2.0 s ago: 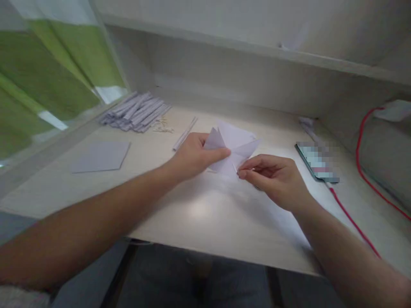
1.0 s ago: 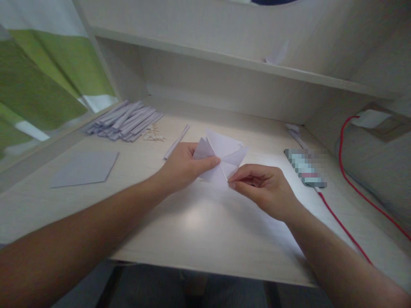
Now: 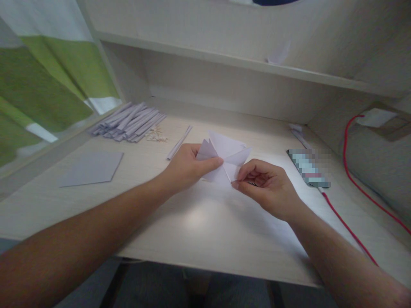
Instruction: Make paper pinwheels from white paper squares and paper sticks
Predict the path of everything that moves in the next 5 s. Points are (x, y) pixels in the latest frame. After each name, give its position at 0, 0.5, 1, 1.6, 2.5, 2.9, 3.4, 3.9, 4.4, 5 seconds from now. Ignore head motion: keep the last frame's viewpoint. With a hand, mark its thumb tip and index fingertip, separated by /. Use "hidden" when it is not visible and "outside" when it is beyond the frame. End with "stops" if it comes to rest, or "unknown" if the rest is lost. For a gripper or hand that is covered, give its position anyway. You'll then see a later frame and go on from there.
white paper square with diagonal cuts: (223, 161) (222, 157) (220, 155) (221, 115) hidden hidden hidden hidden hidden hidden
black-handled scissors: (253, 181) (253, 181) (253, 181) (256, 182) (408, 51) hidden hidden hidden hidden outside
left hand: (223, 162)/(218, 167) (221, 159)/(219, 160) (219, 155)/(215, 157) (222, 117)/(217, 117) unknown
right hand: (233, 185)/(241, 183) (243, 178)/(249, 167) (235, 169)/(237, 179) (251, 185)/(253, 180) (349, 139)/(342, 133) (339, 164)/(373, 153) (346, 168)/(373, 152) (346, 159)/(376, 152) (343, 172)/(382, 153) (383, 130)/(377, 124)

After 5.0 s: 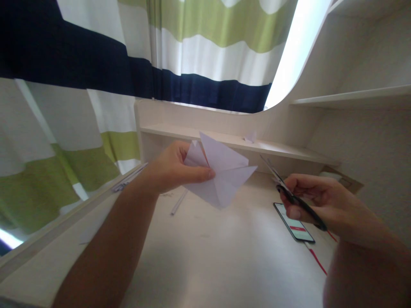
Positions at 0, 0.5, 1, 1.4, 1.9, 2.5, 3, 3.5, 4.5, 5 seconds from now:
white paper square with diagonal cuts: (217, 172) (229, 202) (251, 166) (250, 160) (241, 162) (237, 165) (230, 160) (198, 133) (201, 135) (201, 135)
black-handled scissors: (284, 187) (268, 175) (307, 155) (305, 157) (290, 162) (282, 166) (277, 163) (243, 188) stops
left hand: (216, 176)/(218, 168) (222, 201)/(229, 205) (239, 185)/(240, 162) (249, 170)/(247, 172) (243, 165)/(241, 164) (242, 173)/(236, 169) (232, 161)/(227, 161) (201, 131)/(204, 128) (205, 133)/(205, 129) (206, 133)/(206, 130)
right hand: (280, 212)/(285, 205) (250, 203)/(254, 190) (271, 165)/(284, 167) (271, 162)/(281, 166) (258, 169)/(270, 171) (250, 175)/(265, 173) (248, 176)/(261, 174) (231, 209)/(242, 204) (230, 205)/(245, 203) (231, 204)/(246, 205)

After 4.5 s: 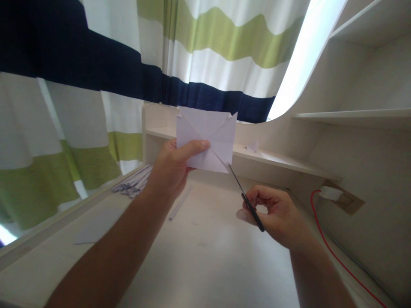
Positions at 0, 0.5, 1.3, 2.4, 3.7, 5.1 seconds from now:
white paper square with diagonal cuts: (208, 142) (209, 142) (206, 140) (256, 173) (229, 167) (210, 151)
black-handled scissors: (245, 197) (245, 197) (243, 198) (305, 170) (274, 172) (249, 204)
left hand: (213, 141)/(212, 137) (214, 141)/(214, 138) (211, 140)/(212, 136) (244, 219)/(249, 197) (232, 168)/(231, 163) (215, 151)/(213, 143)
right hand: (232, 214)/(247, 213) (233, 213)/(248, 214) (235, 218)/(246, 214) (272, 172)/(283, 177) (253, 180)/(256, 184) (238, 225)/(257, 222)

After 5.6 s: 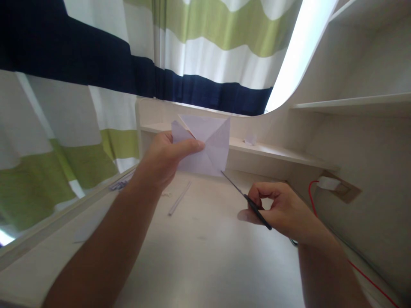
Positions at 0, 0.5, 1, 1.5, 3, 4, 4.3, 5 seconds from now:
white paper square with diagonal cuts: (204, 145) (206, 150) (206, 150) (205, 149) (245, 167) (211, 144) (212, 145) (215, 148)
black-handled scissors: (247, 198) (246, 200) (246, 200) (252, 198) (300, 165) (266, 185) (256, 192) (255, 197)
left hand: (208, 144)/(207, 137) (209, 149)/(208, 142) (208, 149)/(206, 146) (207, 149)/(205, 144) (241, 173)/(241, 168) (214, 141)/(215, 141) (216, 142)/(217, 140) (220, 146)/(217, 145)
right hand: (237, 218)/(258, 215) (238, 217)/(258, 216) (239, 218)/(261, 215) (244, 218)/(260, 213) (262, 167)/(271, 171) (250, 205)/(253, 203) (243, 213)/(249, 210) (242, 215)/(261, 218)

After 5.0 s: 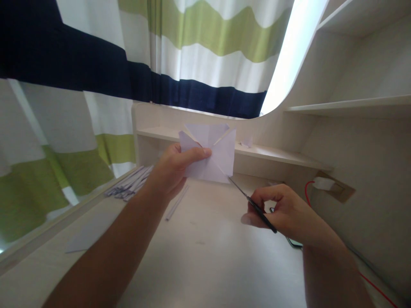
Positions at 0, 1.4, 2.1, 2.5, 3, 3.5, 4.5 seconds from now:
white paper square with diagonal cuts: (211, 152) (203, 147) (195, 210) (205, 223) (205, 220) (210, 183) (234, 177)
black-handled scissors: (250, 200) (251, 205) (225, 235) (228, 242) stops
left hand: (215, 150)/(213, 149) (207, 144)/(204, 144) (195, 209)/(194, 210) (204, 223)/(203, 221) (206, 219)/(202, 219) (212, 185)/(210, 183) (234, 178)/(232, 176)
right hand: (239, 219)/(258, 221) (242, 222)/(253, 224) (231, 225)/(235, 227) (217, 221)/(220, 222) (212, 227)/(215, 225) (237, 208)/(238, 178) (254, 197)/(253, 192)

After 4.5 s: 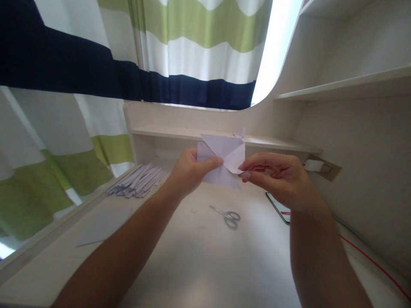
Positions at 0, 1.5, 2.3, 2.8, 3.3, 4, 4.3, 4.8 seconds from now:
white paper square with diagonal cuts: (223, 161) (228, 169) (207, 206) (222, 226) (219, 229) (218, 229) (224, 237) (224, 237)
short wooden toothpick piece: (199, 228) (199, 228) (199, 228) (199, 228) (203, 229) (204, 226) (225, 230) (234, 226)
left hand: (223, 161)/(223, 161) (232, 168)/(228, 169) (197, 201)/(198, 199) (198, 230)/(201, 227) (202, 226)/(201, 230) (202, 220)/(202, 223) (220, 233)/(221, 234) (225, 248)/(226, 238)
right hand: (241, 175)/(240, 171) (237, 173)/(235, 171) (216, 212)/(219, 213) (230, 226)/(232, 229) (230, 240)/(230, 239) (233, 231)/(232, 232) (227, 228)/(226, 222) (239, 228)/(240, 227)

